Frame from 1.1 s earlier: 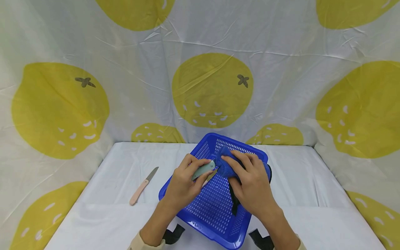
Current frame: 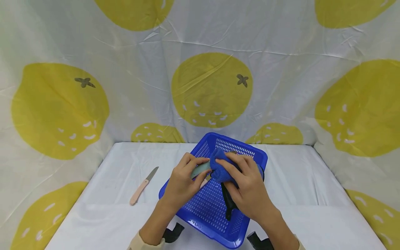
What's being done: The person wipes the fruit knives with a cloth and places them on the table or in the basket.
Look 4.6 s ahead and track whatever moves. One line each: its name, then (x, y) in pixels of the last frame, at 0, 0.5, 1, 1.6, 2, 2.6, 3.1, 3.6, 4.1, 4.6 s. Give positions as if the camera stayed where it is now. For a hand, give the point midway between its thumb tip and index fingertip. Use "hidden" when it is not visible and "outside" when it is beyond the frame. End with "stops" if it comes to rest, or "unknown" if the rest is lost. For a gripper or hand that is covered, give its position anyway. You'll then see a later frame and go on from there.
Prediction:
mint-handled fruit knife: (209, 165) (210, 166) (211, 163) (206, 157) (207, 158) (210, 163) (208, 166) (212, 164) (212, 163) (209, 161)
blue cloth with black trim: (226, 171) (227, 170) (238, 165) (258, 157) (254, 158) (240, 164) (225, 173) (230, 169) (252, 159) (237, 165)
right hand: (217, 170) (216, 168) (228, 160) (249, 151) (246, 153) (233, 162) (216, 172) (221, 166) (244, 154) (229, 163)

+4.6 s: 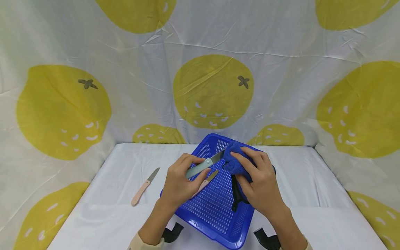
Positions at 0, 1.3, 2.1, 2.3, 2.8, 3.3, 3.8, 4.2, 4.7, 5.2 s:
blue cloth with black trim: (238, 165) (253, 159) (226, 174) (227, 174) (238, 165) (266, 157) (229, 172) (227, 175) (240, 165) (268, 156)
right hand: (230, 164) (244, 154) (219, 173) (218, 173) (230, 162) (256, 150) (222, 171) (219, 174) (233, 162) (260, 150)

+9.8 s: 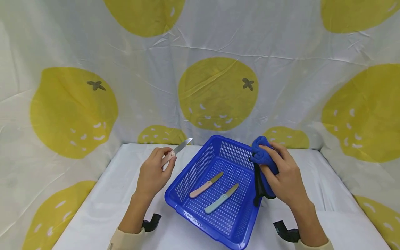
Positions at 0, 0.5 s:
pink-handled fruit knife: (172, 154) (198, 154)
left hand: (169, 156) (195, 157)

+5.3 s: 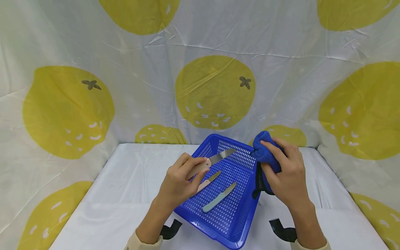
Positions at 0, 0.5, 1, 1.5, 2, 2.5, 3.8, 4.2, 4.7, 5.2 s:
blue cloth with black trim: (267, 156) (236, 167) (227, 173) (235, 166) (258, 159) (240, 165) (246, 162) (248, 162) (247, 163) (243, 164)
right hand: (259, 152) (227, 166) (216, 171) (226, 163) (249, 153) (233, 162) (238, 157) (240, 157) (238, 158) (234, 161)

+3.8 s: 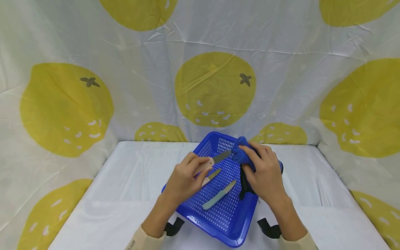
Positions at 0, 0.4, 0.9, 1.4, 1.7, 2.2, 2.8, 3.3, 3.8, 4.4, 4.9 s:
pink-handled fruit knife: (210, 162) (203, 157) (204, 158) (206, 161) (207, 161) (208, 165) (210, 164) (208, 163) (208, 162) (209, 165) (210, 164)
blue cloth with black trim: (246, 160) (248, 160) (247, 160) (243, 162) (236, 164) (226, 171) (231, 167) (252, 158) (235, 165) (229, 169) (236, 164)
left hand: (205, 166) (198, 160) (200, 161) (202, 164) (204, 165) (205, 167) (205, 168) (203, 167) (203, 166) (206, 168) (206, 169)
right hand: (238, 155) (240, 154) (238, 155) (234, 159) (228, 163) (217, 169) (222, 163) (243, 153) (227, 163) (219, 167) (227, 161)

